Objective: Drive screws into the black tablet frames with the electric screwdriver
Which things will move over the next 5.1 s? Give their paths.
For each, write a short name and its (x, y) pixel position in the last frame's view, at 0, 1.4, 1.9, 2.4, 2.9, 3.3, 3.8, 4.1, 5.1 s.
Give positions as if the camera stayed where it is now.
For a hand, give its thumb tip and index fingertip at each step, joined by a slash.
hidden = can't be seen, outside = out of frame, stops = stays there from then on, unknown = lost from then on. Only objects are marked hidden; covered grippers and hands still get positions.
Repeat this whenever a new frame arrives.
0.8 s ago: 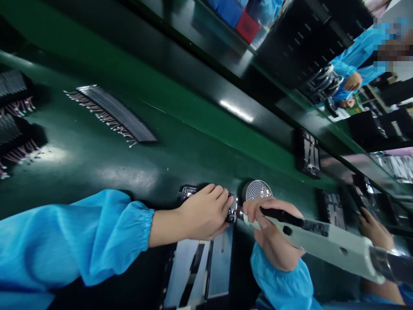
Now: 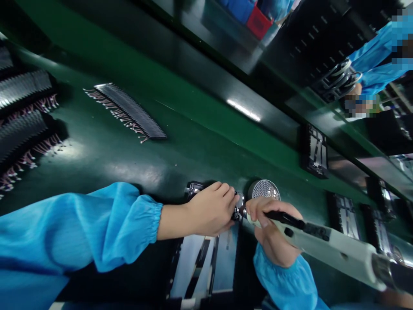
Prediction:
white electric screwdriver: (323, 245) hidden hidden (357, 199) (352, 196) (360, 201) (367, 207) (393, 221) (316, 210)
black tablet frame: (205, 247) (249, 104) (246, 86) stops
black tablet frame: (316, 151) (316, 151) (316, 151) (316, 151) (316, 151) (319, 138) (290, 152) (221, 227) (211, 217)
left hand: (235, 222)/(237, 196) (215, 132)/(222, 117) unknown

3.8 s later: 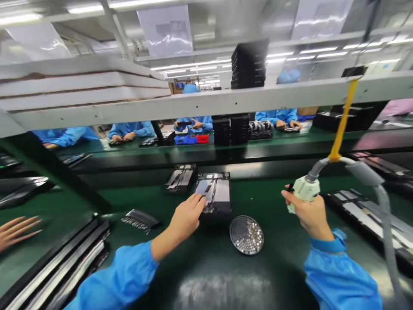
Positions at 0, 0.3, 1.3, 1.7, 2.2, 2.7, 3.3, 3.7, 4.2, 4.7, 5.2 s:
white electric screwdriver: (303, 191) (307, 192) (256, 216) (257, 216) (256, 217) (272, 212) (270, 210) (257, 208) (228, 215) (226, 216) (229, 218)
black tablet frame: (213, 192) (199, 270) (201, 303) stops
small black wired component: hidden hidden hidden (169, 217) (202, 225) (221, 222) hidden hidden hidden hidden hidden
left hand: (193, 214)/(206, 202) outside/(189, 283) (165, 219)/(162, 222) (168, 219)/(172, 216) (198, 226)/(203, 228) (220, 218)/(223, 220) (221, 239)/(225, 223) (227, 264)/(229, 242) (231, 275)/(227, 247) stops
right hand: (282, 191)/(287, 189) (280, 192)/(287, 191) (237, 221)/(242, 215) (238, 221)/(243, 214) (238, 220)/(241, 211) (249, 215)/(251, 205) (250, 212)/(251, 202) (240, 210)/(240, 202) (218, 224)/(213, 214) (218, 224)/(212, 215) (218, 226)/(215, 221)

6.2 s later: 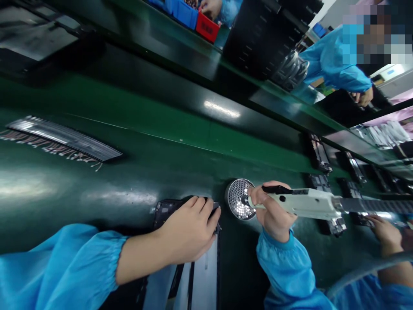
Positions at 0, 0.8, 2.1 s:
white electric screwdriver: (302, 203) (327, 225) (285, 266)
left hand: (215, 233)/(219, 210) (211, 233)/(214, 203) (216, 232)/(214, 202)
right hand: (263, 195)/(268, 188) (275, 205)/(283, 193) (227, 234)/(228, 233)

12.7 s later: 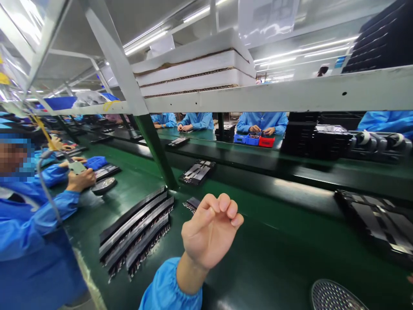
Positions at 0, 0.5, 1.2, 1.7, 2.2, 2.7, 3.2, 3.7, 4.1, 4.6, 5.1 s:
black tablet frame: (381, 220) (381, 220) (381, 220) outside (294, 247) outside stops
small black wired component: hidden hidden hidden hidden hidden hidden (228, 215) (279, 235) hidden hidden hidden
left hand: (215, 210)/(214, 213) (246, 209)/(248, 216) (313, 240)/(312, 227) (349, 230)/(349, 218) (231, 263)/(256, 242) (216, 220)/(214, 217) (231, 219)/(228, 224) (284, 235)/(281, 233) (286, 255)/(288, 249) outside/(298, 297) outside/(297, 294)

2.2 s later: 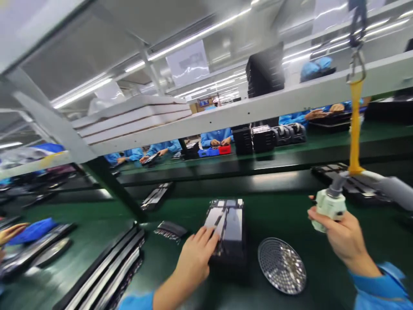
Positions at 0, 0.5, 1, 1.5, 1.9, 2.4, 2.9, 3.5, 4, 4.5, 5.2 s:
white electric screwdriver: (328, 208) (330, 210) (329, 207) (324, 207) (327, 211) (295, 232) (282, 241) (280, 241) (264, 237) (246, 235) (246, 236)
black tablet frame: (225, 226) outside stops
small black wired component: hidden hidden (196, 226) (240, 225) hidden hidden hidden hidden hidden hidden hidden
left hand: (204, 268)/(222, 239) (189, 236)/(187, 234) (198, 228)/(198, 234) (243, 223)/(242, 223) (245, 239)/(248, 234) (256, 296)/(257, 268) (256, 298)/(255, 266) (261, 305)/(257, 270) (259, 302)/(258, 273) stops
right hand: (308, 210)/(313, 207) (306, 212)/(313, 213) (307, 211)/(313, 207) (304, 213)/(307, 207) (304, 213)/(308, 203) (281, 239)/(276, 221) (263, 244)/(265, 236) (262, 246)/(264, 237) (252, 243)/(249, 231) (239, 242)/(236, 232) (238, 241)/(236, 236)

